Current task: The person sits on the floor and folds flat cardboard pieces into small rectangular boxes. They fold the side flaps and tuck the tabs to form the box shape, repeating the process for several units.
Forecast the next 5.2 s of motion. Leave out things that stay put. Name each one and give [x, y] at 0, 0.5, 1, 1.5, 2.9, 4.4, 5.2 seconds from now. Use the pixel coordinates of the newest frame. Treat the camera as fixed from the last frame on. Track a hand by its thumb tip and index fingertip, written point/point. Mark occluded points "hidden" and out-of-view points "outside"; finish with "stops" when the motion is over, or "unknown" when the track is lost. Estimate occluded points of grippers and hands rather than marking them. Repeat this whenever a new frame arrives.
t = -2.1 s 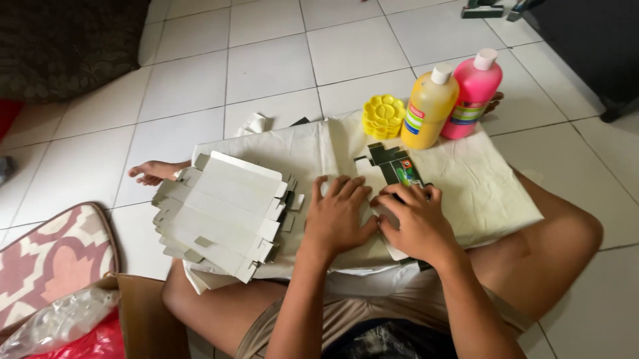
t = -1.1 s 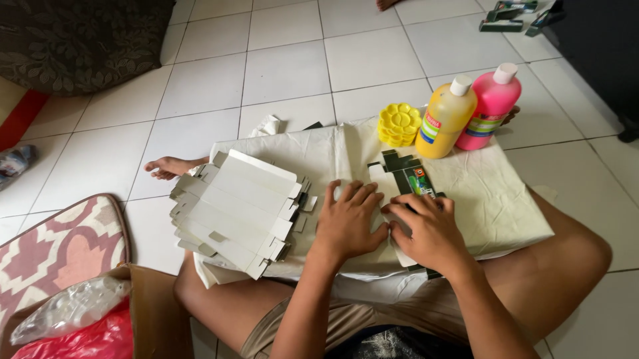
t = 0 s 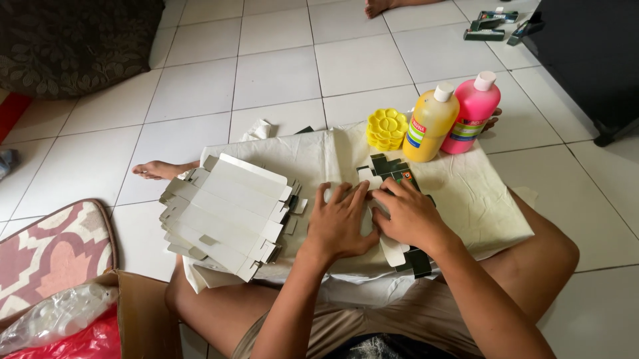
left hand: [382, 231]/[365, 185] [379, 232]/[368, 178] [385, 237]/[368, 176] [384, 236]/[363, 204] [375, 217]/[366, 202] [373, 217]/[368, 201] [375, 216]/[363, 206]
right hand: [376, 213]/[376, 202] [372, 209]/[373, 190] [370, 201]/[374, 188] [370, 198]/[366, 183] [376, 252]/[379, 238] [384, 251]/[387, 250] [362, 264]/[364, 242]

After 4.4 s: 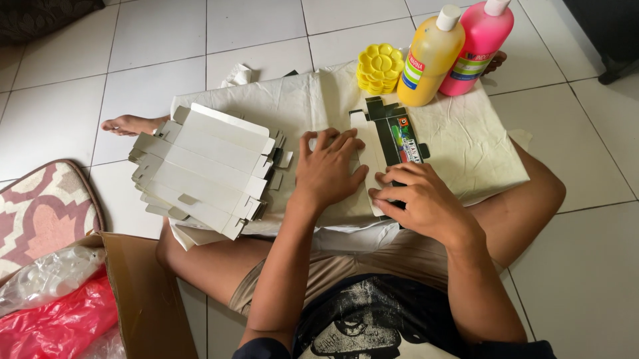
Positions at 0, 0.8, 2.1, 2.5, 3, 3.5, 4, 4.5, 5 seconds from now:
dark green printed cardboard box blank with white inside: [388, 163] [383, 165] [384, 183] [380, 177] [371, 150] [390, 169] [394, 173] [390, 181] [388, 177]
left hand: [365, 167]/[360, 150] [367, 166]/[354, 155] [347, 164]/[354, 153] [343, 152]/[350, 146] [326, 141]/[331, 131] [327, 142]/[323, 136] [354, 170]/[365, 137] [353, 158]/[365, 148] [348, 155]/[356, 144]
right hand: [376, 203]/[378, 201] [353, 217]/[355, 194] [382, 149]/[385, 135] [385, 147]/[385, 131] [388, 152]/[398, 119] [391, 154]/[384, 131] [387, 155]/[371, 139] [388, 162]/[386, 142] [410, 146]/[402, 131]

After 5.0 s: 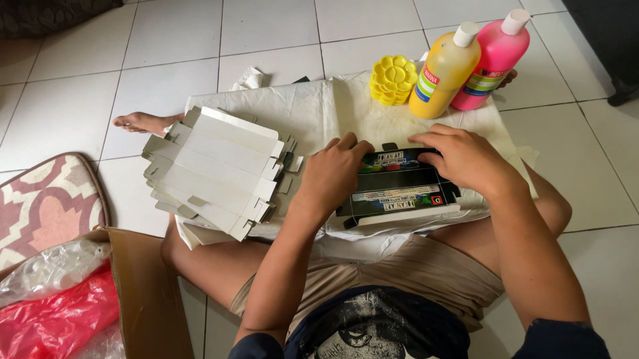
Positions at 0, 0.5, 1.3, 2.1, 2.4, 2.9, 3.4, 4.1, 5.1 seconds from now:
left hand: [359, 163]/[367, 153] [360, 159]/[368, 165] [378, 183]/[371, 177] [366, 173]/[375, 171] [366, 169]/[376, 169] [385, 170]/[384, 164] [389, 166]/[393, 165] [383, 170]/[383, 173] [382, 172]/[383, 181]
right hand: [420, 157]/[412, 142] [433, 149]/[427, 155] [398, 190]/[396, 177] [407, 173]/[400, 162] [404, 178]/[401, 166] [401, 158]/[409, 166] [405, 167]/[407, 166] [440, 165]/[430, 166] [407, 178]/[404, 177]

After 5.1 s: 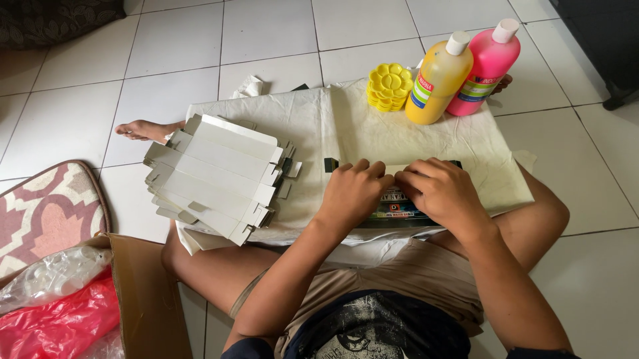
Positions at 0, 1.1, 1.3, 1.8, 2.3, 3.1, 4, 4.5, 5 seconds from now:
left hand: [379, 177]/[381, 186] [390, 183]/[385, 174] [392, 181]/[386, 176] [391, 181]/[388, 172] [393, 179]/[387, 179] [370, 186]/[373, 183] [382, 181]/[377, 135] [372, 152]/[381, 120] [373, 151]/[372, 117]
right hand: [405, 182]/[401, 182] [398, 180]/[400, 168] [398, 181]/[401, 173] [399, 181]/[402, 175] [406, 184]/[405, 172] [406, 193]/[407, 168] [397, 165]/[389, 130] [392, 158]/[390, 132] [390, 151]/[391, 141]

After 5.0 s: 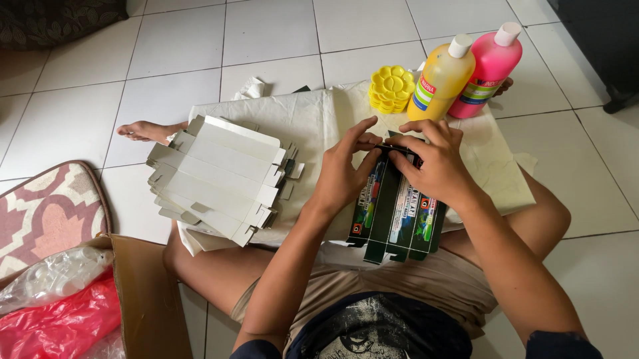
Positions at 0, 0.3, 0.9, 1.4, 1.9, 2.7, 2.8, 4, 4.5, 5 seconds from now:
dark green printed cardboard box blank with white inside: [396, 204] [387, 210] [382, 215] [381, 208] [381, 206] [382, 212] [383, 213] [408, 150] [380, 177] [381, 173]
left hand: [376, 153]/[375, 118] [380, 148]/[376, 120] [383, 155]/[371, 138] [378, 166]/[366, 125] [380, 163]/[385, 151] [388, 170]/[389, 162] [390, 171]/[390, 166] [382, 215]/[397, 217] [377, 216]/[368, 201] [375, 210]/[382, 200]
right hand: [392, 152]/[393, 143] [390, 158]/[391, 154] [391, 158]/[391, 160] [386, 171]/[390, 149] [384, 171]/[400, 139] [396, 167]/[406, 174] [397, 170]/[404, 169] [438, 205]/[440, 216] [390, 234]/[394, 212] [387, 215]/[394, 209]

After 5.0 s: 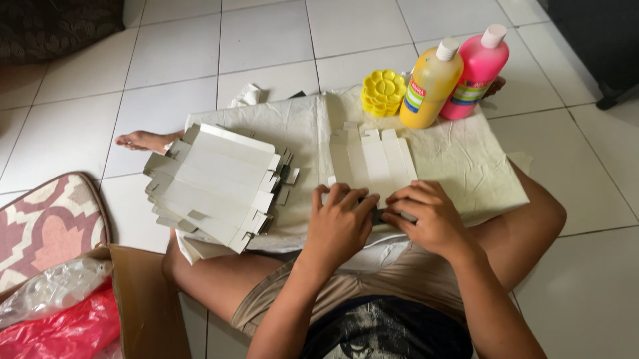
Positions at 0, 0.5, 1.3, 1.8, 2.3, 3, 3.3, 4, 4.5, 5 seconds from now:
dark green printed cardboard box blank with white inside: [374, 176] [374, 173] [373, 172] [374, 171] [375, 170] [377, 167] [376, 167] stops
left hand: [370, 213]/[376, 202] [365, 211]/[374, 190] [372, 205]/[384, 186] [365, 194]/[384, 185] [374, 219]/[386, 193] [375, 220]/[381, 194] [371, 212]/[380, 193] [370, 201]/[378, 193] [371, 202]/[372, 197] [370, 204]/[371, 201]
right hand: [382, 217]/[389, 211] [383, 216]/[389, 203] [381, 211]/[387, 202] [381, 210]/[381, 196] [380, 211]/[386, 203] [383, 211]/[387, 210] [383, 205]/[390, 204] [389, 207]/[396, 207] stops

